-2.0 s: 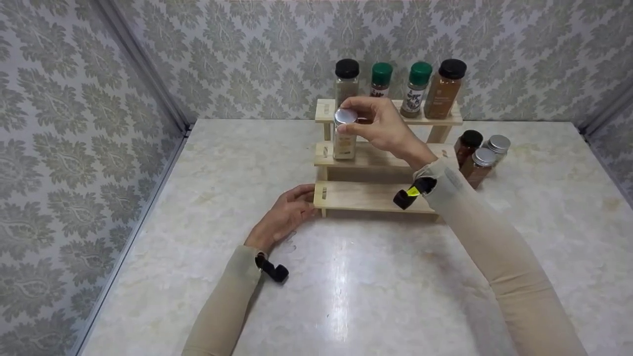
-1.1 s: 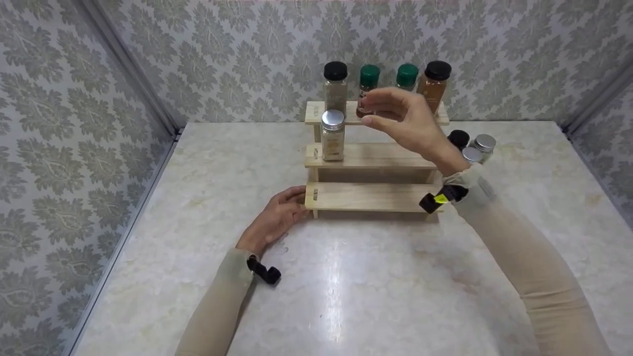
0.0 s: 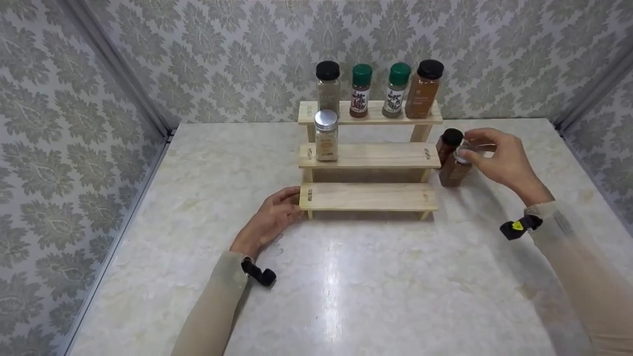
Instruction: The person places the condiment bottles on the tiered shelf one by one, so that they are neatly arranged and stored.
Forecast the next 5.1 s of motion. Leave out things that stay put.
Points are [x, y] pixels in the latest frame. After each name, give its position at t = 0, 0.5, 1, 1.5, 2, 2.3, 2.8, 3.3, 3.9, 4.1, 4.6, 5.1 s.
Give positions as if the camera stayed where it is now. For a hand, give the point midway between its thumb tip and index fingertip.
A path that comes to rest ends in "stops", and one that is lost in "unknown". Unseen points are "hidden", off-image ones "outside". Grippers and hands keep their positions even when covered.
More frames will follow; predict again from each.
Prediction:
silver-capped jar of brown spice: [456, 168] [456, 169] [456, 170] [455, 172] [464, 157] [466, 148] [445, 133] [407, 121] [373, 125] [365, 130] [361, 136] [360, 135]
right hand: [456, 142] [455, 151] [452, 154] [451, 157] [462, 140] [464, 128] [444, 112] [403, 102] [366, 108] [359, 112] [352, 118] [353, 118]

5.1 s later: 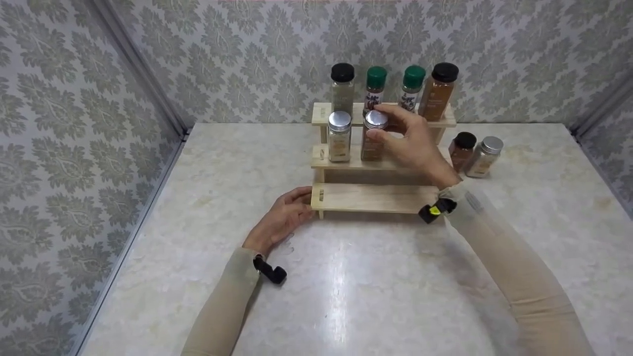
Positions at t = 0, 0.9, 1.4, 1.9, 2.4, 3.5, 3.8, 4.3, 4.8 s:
silver-capped jar of pale spice: [483, 158] [483, 158] [483, 158] [483, 158] [486, 156] [500, 146] [499, 140] [468, 132] [435, 132]
right hand: [366, 119] [441, 104] [469, 116] [479, 135] [479, 144] [492, 130] [492, 122] [463, 111] [428, 114]

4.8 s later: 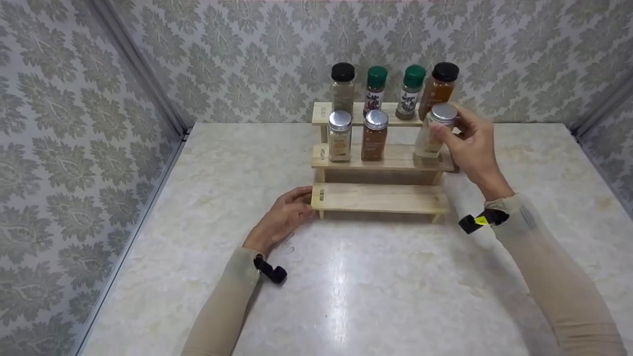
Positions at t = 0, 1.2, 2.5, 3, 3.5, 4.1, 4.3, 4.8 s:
silver-capped jar of pale spice: [435, 132] [407, 138] stops
small black-capped jar of red-brown spice: [462, 152] [462, 152] [462, 152] [462, 150] [461, 150] [461, 150] [465, 146] [476, 134]
right hand: [428, 114] [401, 123] [460, 110] [458, 130] [454, 135] [452, 136] [456, 131] [468, 117]

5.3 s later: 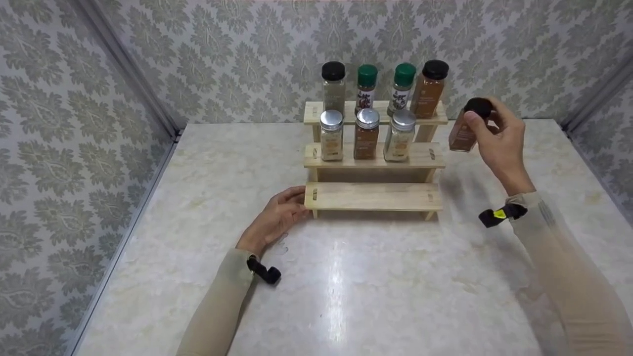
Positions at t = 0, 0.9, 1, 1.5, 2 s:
small black-capped jar of red-brown spice: [469, 125] [440, 125] [436, 127] [427, 133] [426, 135]
right hand: [464, 106] [432, 106] [429, 107] [422, 112] [419, 116]

